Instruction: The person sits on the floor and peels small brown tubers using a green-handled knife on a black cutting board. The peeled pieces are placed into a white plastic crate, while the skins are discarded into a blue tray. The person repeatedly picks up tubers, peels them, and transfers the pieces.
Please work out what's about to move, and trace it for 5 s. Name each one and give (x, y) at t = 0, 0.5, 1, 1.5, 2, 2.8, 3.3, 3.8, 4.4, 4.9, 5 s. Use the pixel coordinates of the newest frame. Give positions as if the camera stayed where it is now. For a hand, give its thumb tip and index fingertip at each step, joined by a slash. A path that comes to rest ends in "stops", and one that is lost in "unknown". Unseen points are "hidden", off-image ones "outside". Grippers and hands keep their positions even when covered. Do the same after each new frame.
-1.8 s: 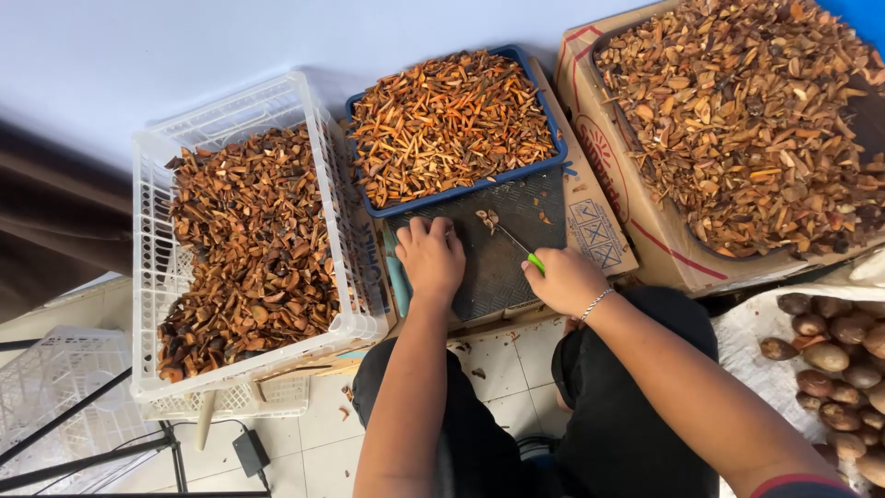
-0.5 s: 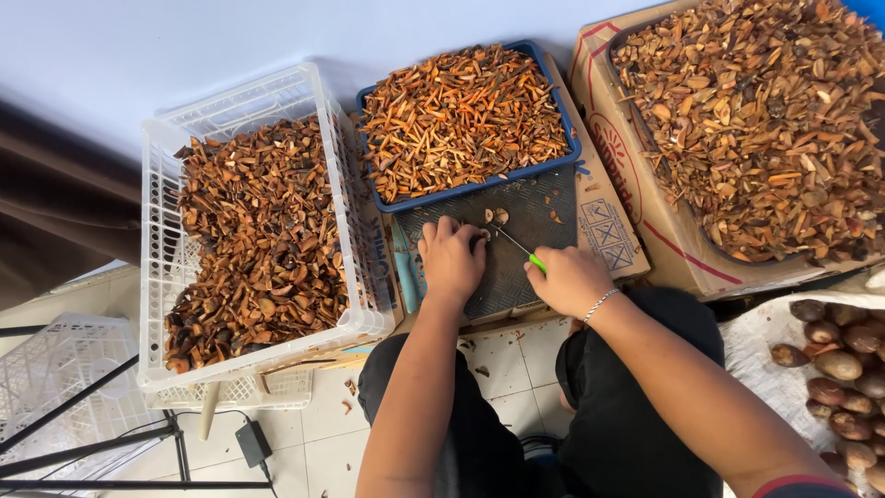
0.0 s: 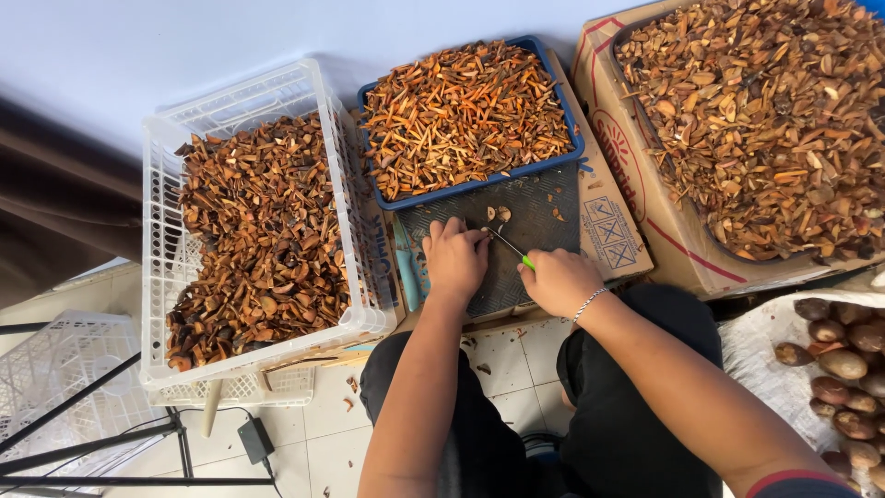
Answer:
left hand: (486, 244)/(483, 240) (486, 246)/(483, 242) (483, 246)/(481, 238) (485, 247)/(482, 239) (484, 248)/(482, 243) (484, 248)/(483, 246) (482, 248)/(482, 243) (472, 245)/(472, 234) (489, 246)/(487, 236) (484, 241)/(480, 225) (490, 242)/(488, 221)

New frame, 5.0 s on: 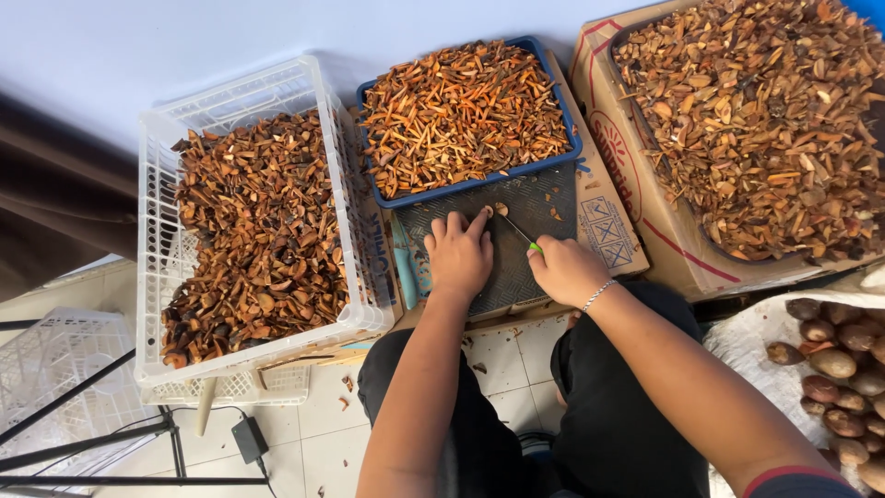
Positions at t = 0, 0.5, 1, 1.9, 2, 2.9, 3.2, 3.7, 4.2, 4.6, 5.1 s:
right hand: (537, 253)/(545, 262) (530, 254)/(539, 266) (534, 256)/(543, 267) (528, 258)/(538, 262) (530, 258)/(537, 262) (523, 257)/(535, 258) (522, 256)/(532, 259) (520, 253)/(529, 255) (518, 254)/(531, 258) (519, 252)/(531, 257) (532, 248)/(544, 259)

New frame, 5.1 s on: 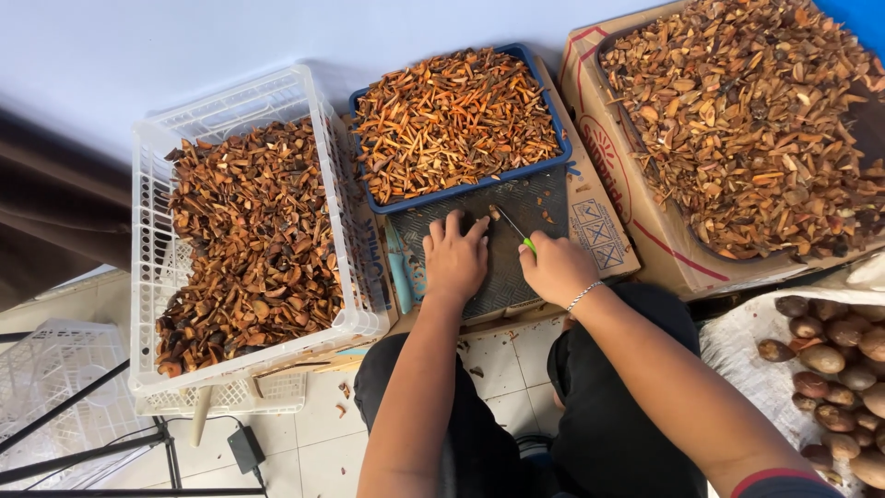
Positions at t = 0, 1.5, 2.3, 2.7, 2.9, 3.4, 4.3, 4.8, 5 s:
green-handled knife: (527, 242) (512, 248) (520, 250) (519, 249) (521, 250) (515, 251) stops
small brown tuber piece: hidden (460, 231) (482, 226) stops
left hand: (483, 244)/(484, 225) (451, 244)/(452, 221) (456, 239)/(451, 235) (476, 244)/(473, 235) (476, 243)/(471, 234) (478, 239)/(477, 238) stops
right hand: (527, 249)/(539, 260) (517, 255)/(529, 259) (522, 254)/(534, 263) (520, 254)/(532, 266) (522, 254)/(533, 267) (517, 255)/(529, 266) stops

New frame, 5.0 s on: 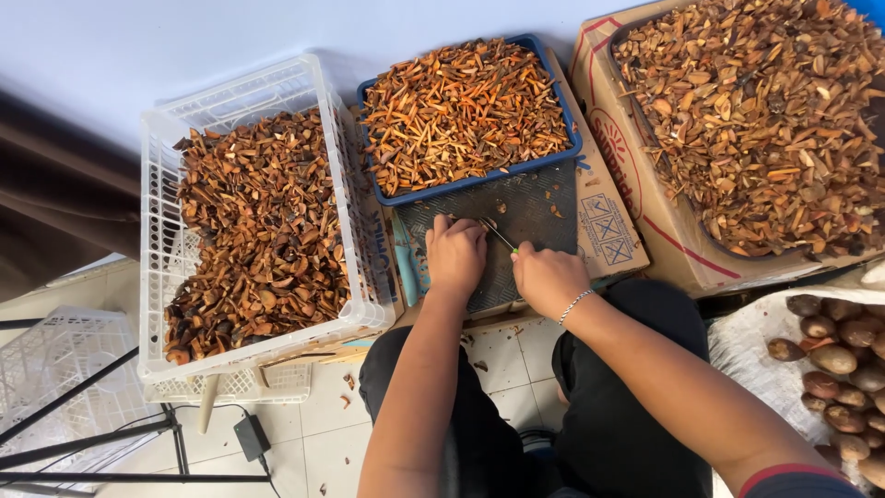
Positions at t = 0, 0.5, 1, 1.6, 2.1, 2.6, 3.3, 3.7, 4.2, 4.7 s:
green-handled knife: (516, 250) (516, 250) (514, 248) (521, 246) (524, 245) (537, 230) (530, 246) (524, 247) stops
small brown tuber piece: (502, 206) (502, 206) (502, 206) (502, 206) (502, 206) (502, 206) (486, 222) stops
right hand: (519, 255)/(531, 261) (517, 254)/(528, 262) (513, 251)/(527, 258) (523, 252)/(538, 259) (527, 251)/(540, 261) (537, 239)/(551, 247) (536, 253)/(544, 259) (530, 255)/(539, 262) (528, 257)/(533, 259) (521, 250)/(531, 253)

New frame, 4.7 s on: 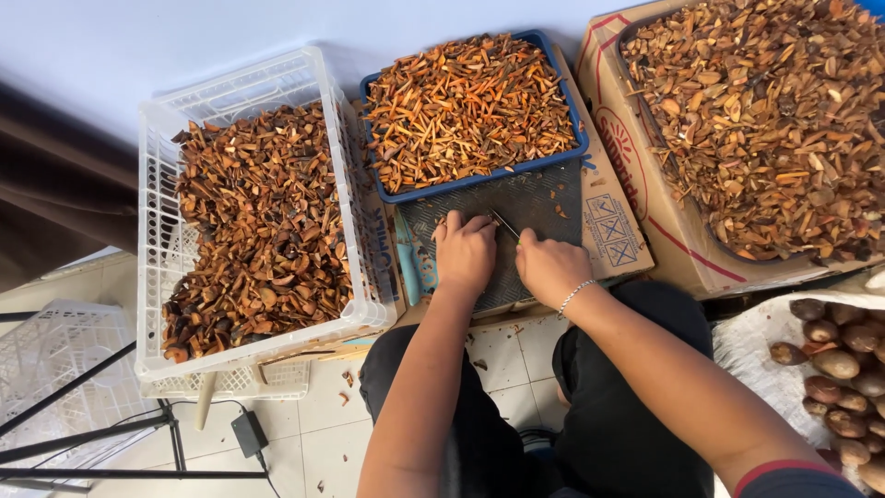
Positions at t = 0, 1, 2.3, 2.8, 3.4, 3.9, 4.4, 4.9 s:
green-handled knife: (523, 241) (519, 244) (526, 235) (525, 237) (526, 237) (532, 235) (532, 230) (533, 226)
handful of brown tuber slivers: (440, 224) (440, 224) (446, 223) (454, 228) (456, 225) (455, 220) (471, 113) hidden
left hand: (490, 236)/(494, 231) (490, 240)/(493, 235) (469, 236)/(468, 228) (465, 242)/(446, 222) (465, 231)/(461, 227) (460, 229)/(458, 227) (481, 109)/(486, 101) (469, 217)/(466, 208)
right hand: (524, 248)/(534, 251) (529, 255)/(534, 257) (530, 251)/(544, 247) (533, 242)/(547, 243) (540, 240)/(549, 246) (542, 240)/(551, 248) (543, 228)/(550, 236) (541, 230)/(549, 236)

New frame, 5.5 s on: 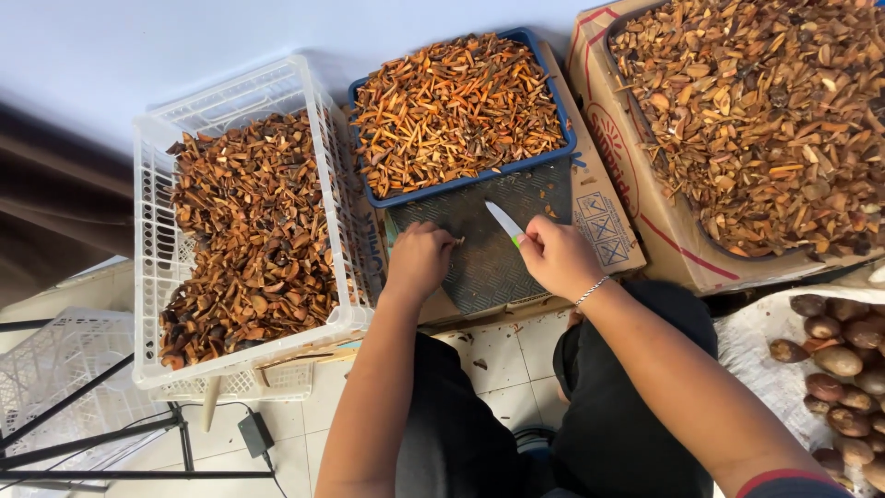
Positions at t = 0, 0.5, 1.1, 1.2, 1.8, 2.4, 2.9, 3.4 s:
few thin tuber slivers: (454, 241) (455, 238) (448, 232) (448, 232) (434, 142) hidden hidden hidden
left hand: (449, 248)/(449, 245) (459, 244)/(457, 240) (455, 248)/(455, 240) (455, 248)/(455, 239) (439, 153)/(441, 155) (428, 168)/(426, 153) (439, 230)/(433, 204) (420, 230)/(425, 200)
right hand: (525, 242)/(534, 250) (521, 248)/(529, 252) (521, 252)/(527, 258) (520, 252)/(526, 259) (514, 249)/(521, 256) (519, 249)/(524, 252) (678, 218)/(686, 217) outside

